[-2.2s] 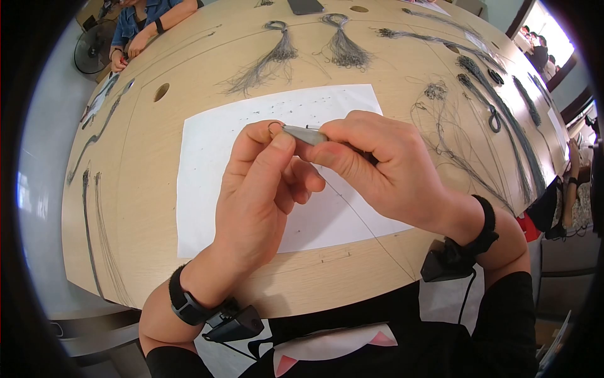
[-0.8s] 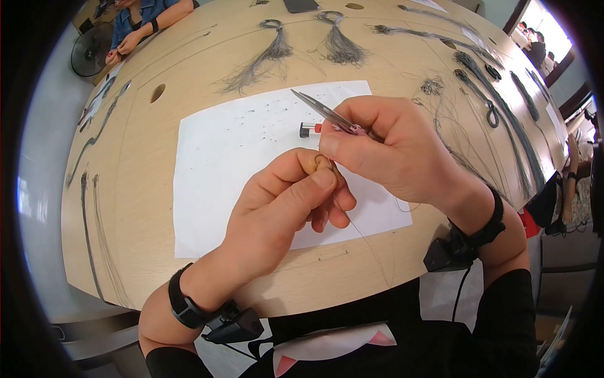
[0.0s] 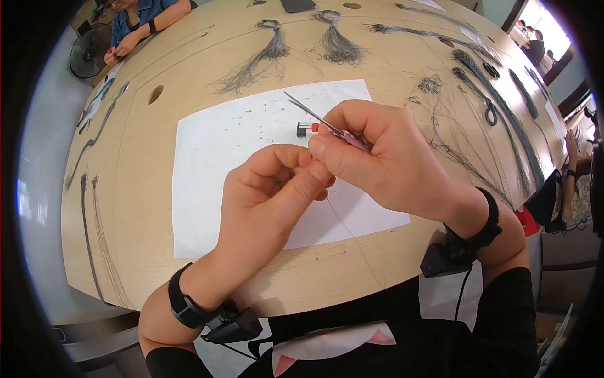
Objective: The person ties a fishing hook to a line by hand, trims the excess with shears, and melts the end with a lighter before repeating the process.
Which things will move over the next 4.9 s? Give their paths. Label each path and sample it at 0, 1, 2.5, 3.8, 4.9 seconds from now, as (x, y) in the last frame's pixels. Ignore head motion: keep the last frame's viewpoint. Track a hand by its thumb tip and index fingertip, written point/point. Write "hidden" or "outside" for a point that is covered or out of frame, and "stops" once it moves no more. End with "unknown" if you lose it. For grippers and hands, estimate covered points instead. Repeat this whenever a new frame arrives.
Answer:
pink-handled thread shears: (335, 130) (339, 132) (371, 103) stops
fishing hook with line: (314, 160) (317, 159) (80, 268) hidden hidden
right hand: (322, 145)/(327, 155) (320, 145)/(323, 150) (321, 203)/(311, 211) (323, 225)/(315, 207) (398, 62)/(395, 66)

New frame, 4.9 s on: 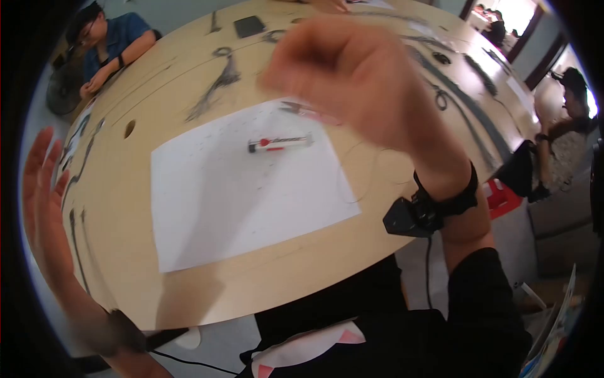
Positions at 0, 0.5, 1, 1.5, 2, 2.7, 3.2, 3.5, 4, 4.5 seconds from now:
left hand: (52, 165)/(46, 133) (222, 216)/(224, 194) (223, 220)/(224, 200) (229, 221)/(226, 200) (231, 224)/(231, 200) (237, 225)/(238, 204) (240, 229)/(242, 209) stops
right hand: (280, 83)/(289, 84) (393, 62)/(388, 57) (387, 42)/(387, 40) outside outside (381, 82)/(380, 76) (364, 95)/(360, 90) (372, 84)/(370, 81) (388, 73)/(389, 68) (393, 62)/(394, 57)

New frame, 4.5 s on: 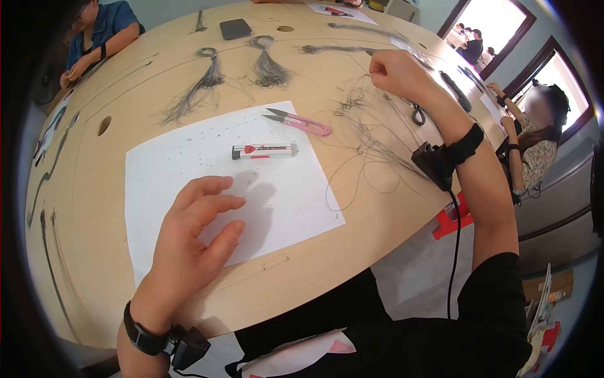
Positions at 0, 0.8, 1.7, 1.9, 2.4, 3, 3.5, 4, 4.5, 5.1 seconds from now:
fishing hook with line: (368, 76) hidden hidden hidden hidden (207, 181) (215, 186) (212, 176) (215, 185) (218, 193)
left hand: (235, 227)/(237, 207) (234, 227)/(237, 206) (235, 228)/(239, 207) (236, 229)/(238, 208) (227, 217)/(229, 180) (196, 189)/(216, 193) (214, 196)/(216, 192) (211, 194)/(219, 189) (218, 199)/(220, 198) (212, 206)/(214, 206)

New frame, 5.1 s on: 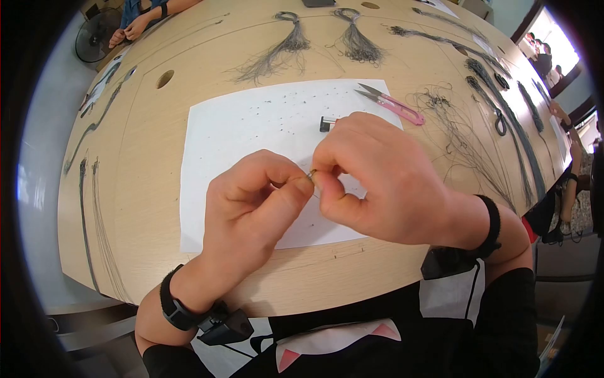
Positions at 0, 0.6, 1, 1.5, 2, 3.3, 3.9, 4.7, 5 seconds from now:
pink-handled thread shears: (391, 104) (391, 104) (391, 104) (391, 104) (391, 104) (376, 97) (335, 141) (321, 153) (321, 153)
fishing hook with line: (311, 174) (317, 170) (317, 180) (318, 179) (315, 174) (293, 149) (282, 142) stops
left hand: (300, 188)/(303, 187) (305, 189)/(305, 183) (306, 192)/(300, 193) (305, 190)/(302, 192) (308, 188)/(302, 183) (289, 165)/(293, 165) (280, 160)/(289, 157) (277, 158)/(279, 154) (279, 154)/(281, 152)
right hand: (328, 177)/(342, 170) (334, 173)/(335, 167) (330, 183)/(334, 178) (333, 181)/(345, 175) (335, 176)/(333, 171) (382, 102)/(382, 98) (327, 158)/(322, 116) (312, 175)/(316, 149) (311, 173)/(318, 149)

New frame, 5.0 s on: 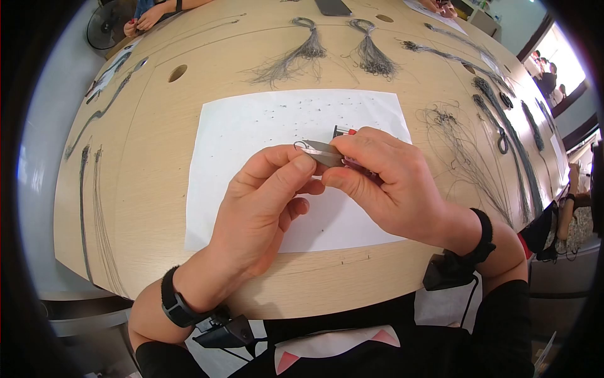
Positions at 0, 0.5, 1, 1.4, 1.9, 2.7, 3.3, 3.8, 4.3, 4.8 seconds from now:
right hand: (332, 180)/(338, 157) (331, 177)/(341, 164) (330, 178)/(339, 161) (331, 178)/(336, 154) (333, 176)/(344, 167) (330, 179)/(340, 167) (332, 179)/(341, 169) (332, 177)/(339, 165) (327, 189)/(340, 173) (332, 179)/(337, 163)

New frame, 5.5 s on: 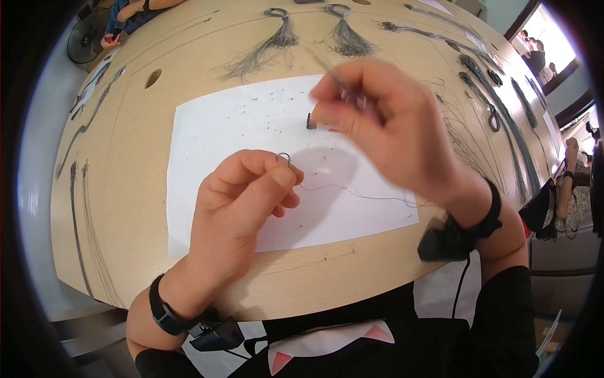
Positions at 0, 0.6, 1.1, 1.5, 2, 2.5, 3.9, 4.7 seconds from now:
pink-handled thread shears: (347, 91) (364, 88) (377, 86) stops
white and red lighter: (314, 121) (314, 121) (314, 121) (314, 121) (333, 135) (324, 160) (320, 163) hidden
fishing hook with line: (286, 159) (282, 154) (286, 160) (284, 156) (265, 141) (276, 147) (281, 151) (284, 154)
left hand: (284, 173)/(286, 170) (279, 170)/(279, 171) (280, 173)/(288, 171) (279, 172)/(283, 171) (263, 154)/(271, 155) (269, 160)/(283, 160) (275, 165)/(286, 162) (278, 168)/(285, 172)
right hand: (323, 116)/(326, 92) (327, 108)/(327, 105) (311, 160)/(311, 160) (329, 132)/(330, 125) (314, 107)/(322, 144) (306, 102)/(309, 174) (309, 120)/(303, 177) (302, 161)/(303, 160)

